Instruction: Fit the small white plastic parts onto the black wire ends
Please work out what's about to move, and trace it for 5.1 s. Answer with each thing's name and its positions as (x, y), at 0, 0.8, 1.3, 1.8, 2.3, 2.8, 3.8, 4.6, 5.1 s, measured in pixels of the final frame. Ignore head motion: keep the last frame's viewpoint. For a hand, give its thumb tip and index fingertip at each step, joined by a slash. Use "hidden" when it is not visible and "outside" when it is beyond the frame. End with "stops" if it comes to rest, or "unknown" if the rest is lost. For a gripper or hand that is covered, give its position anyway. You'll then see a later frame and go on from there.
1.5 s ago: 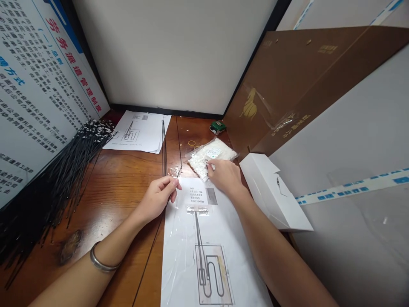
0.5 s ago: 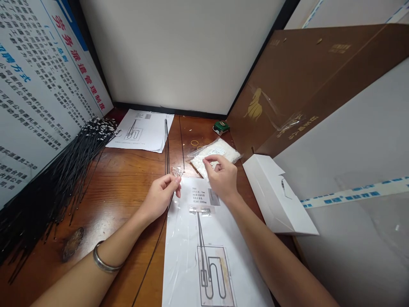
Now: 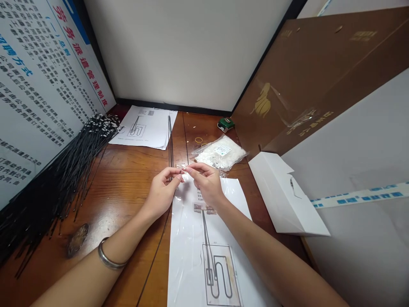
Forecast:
left hand: (184, 174)/(184, 174) (184, 173)/(182, 176) (183, 173)/(182, 176) (182, 172)/(182, 177) (183, 174)/(183, 179) (184, 176)/(184, 180) (183, 176)/(183, 184) (185, 175)/(183, 179) (185, 176)/(183, 178)
right hand: (186, 168)/(187, 169) (183, 175)/(181, 173) (182, 174)/(179, 173) (183, 176)/(177, 172) (184, 174)/(182, 173) stops

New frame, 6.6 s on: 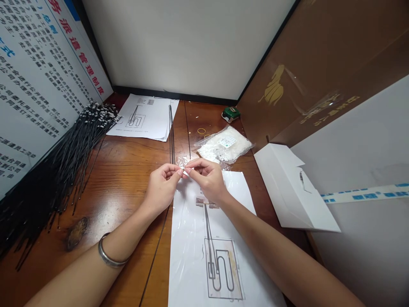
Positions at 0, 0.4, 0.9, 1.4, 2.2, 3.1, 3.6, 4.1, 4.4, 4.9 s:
thin black wire: (165, 222) (165, 222) (165, 221) (168, 221) (93, 159) hidden hidden hidden hidden hidden
thin black wire: hidden hidden hidden hidden hidden (172, 130) (160, 161) (141, 212) (138, 214) (146, 219)
small white plastic part: hidden hidden hidden hidden hidden (217, 151) (215, 144) (192, 159) (188, 159) (181, 162)
left hand: (185, 169)/(185, 173) (185, 169)/(185, 173) (185, 168)/(185, 172) (186, 168)/(186, 172) (105, 133)/(105, 132) (193, 152)/(189, 152) unknown
right hand: (184, 169)/(185, 171) (184, 170)/(185, 172) (186, 167)/(187, 167) (187, 166)/(187, 165) (224, 156)/(218, 152) (222, 151)/(217, 152) (217, 146)/(212, 147) (191, 158)/(190, 160) (190, 159)/(189, 162) (183, 163)/(182, 165)

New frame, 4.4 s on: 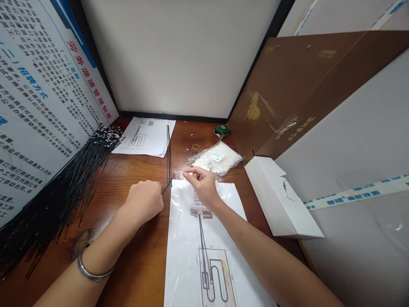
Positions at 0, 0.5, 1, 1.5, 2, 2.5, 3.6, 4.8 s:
thin black wire: (139, 223) (146, 228) (150, 231) (167, 239) (165, 225) (166, 225) (173, 227) (170, 225)
left hand: (159, 194)/(158, 198) (170, 195)/(164, 200) (167, 192)/(163, 196) (183, 185)/(183, 194) (185, 175)/(185, 182) (184, 175)/(183, 177) (183, 175)/(184, 183) (187, 176)/(185, 181)
right hand: (184, 172)/(184, 175) (179, 176)/(179, 177) (180, 175)/(180, 176) (179, 178)/(179, 177) (186, 170)/(185, 170) (185, 171)/(183, 172) (183, 176)/(181, 175) (189, 170)/(187, 170)

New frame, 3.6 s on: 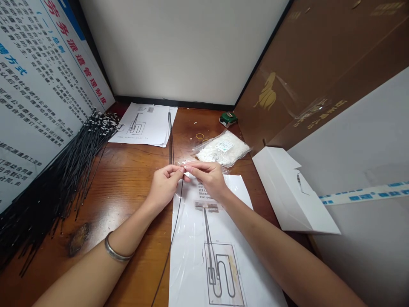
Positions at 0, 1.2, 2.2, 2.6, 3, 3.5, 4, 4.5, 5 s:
thin black wire: (176, 223) (173, 222) (170, 223) stops
right hand: (187, 168)/(184, 168) (194, 162)/(191, 162) (187, 166)/(187, 165) (186, 167)/(186, 167) (184, 169)/(184, 169) (185, 168)/(186, 167) stops

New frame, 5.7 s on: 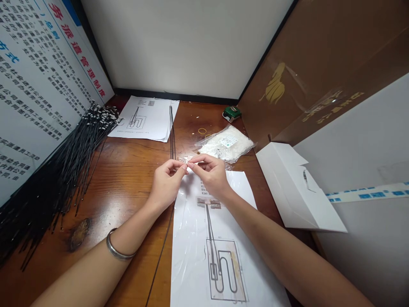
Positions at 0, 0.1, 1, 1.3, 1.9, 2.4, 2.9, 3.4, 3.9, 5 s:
thin black wire: (170, 220) (170, 220) (170, 220) (170, 220) (175, 225) (175, 224) (172, 224) (169, 224) (168, 222) (156, 230)
small white plastic part: (187, 163) (188, 163) (187, 166) (187, 166) (188, 168) (188, 170) (188, 170) (188, 168) (188, 168) (190, 154)
left hand: (188, 165)/(188, 168) (189, 165)/(188, 169) (189, 166)/(188, 172) (189, 166)/(188, 171) (187, 171)/(191, 175) (188, 172)/(190, 180) (188, 171)/(189, 179) (187, 170)/(188, 178) (188, 169)/(189, 177) (181, 183)/(183, 191)
right hand: (188, 164)/(190, 165) (188, 163)/(190, 165) (188, 166)/(190, 168) (188, 166)/(190, 168) (189, 167)/(190, 167) (187, 169)/(190, 170) (188, 169)/(190, 170) (189, 168)/(191, 168) (189, 168)/(190, 169) (211, 142)/(204, 145)

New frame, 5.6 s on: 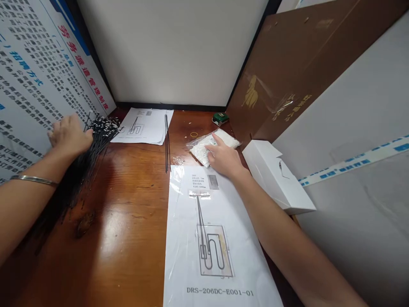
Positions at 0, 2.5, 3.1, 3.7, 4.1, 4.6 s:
thin black wire: hidden (161, 147) (158, 154) (155, 162) (155, 174) (154, 175)
thin black wire: hidden (159, 144) (166, 152) (168, 161) stops
thin black wire: hidden (162, 144) (169, 157) (172, 159) stops
left hand: (104, 126)/(95, 132) (153, 177)/(163, 170) (156, 168)/(161, 160) (156, 169)/(161, 165) (159, 176)/(162, 161) (159, 150)/(155, 154)
right hand: (211, 154)/(205, 152) (178, 160)/(169, 153) (168, 167)/(163, 171) (171, 165)/(166, 167) (173, 161)/(168, 165) (172, 164)/(167, 169)

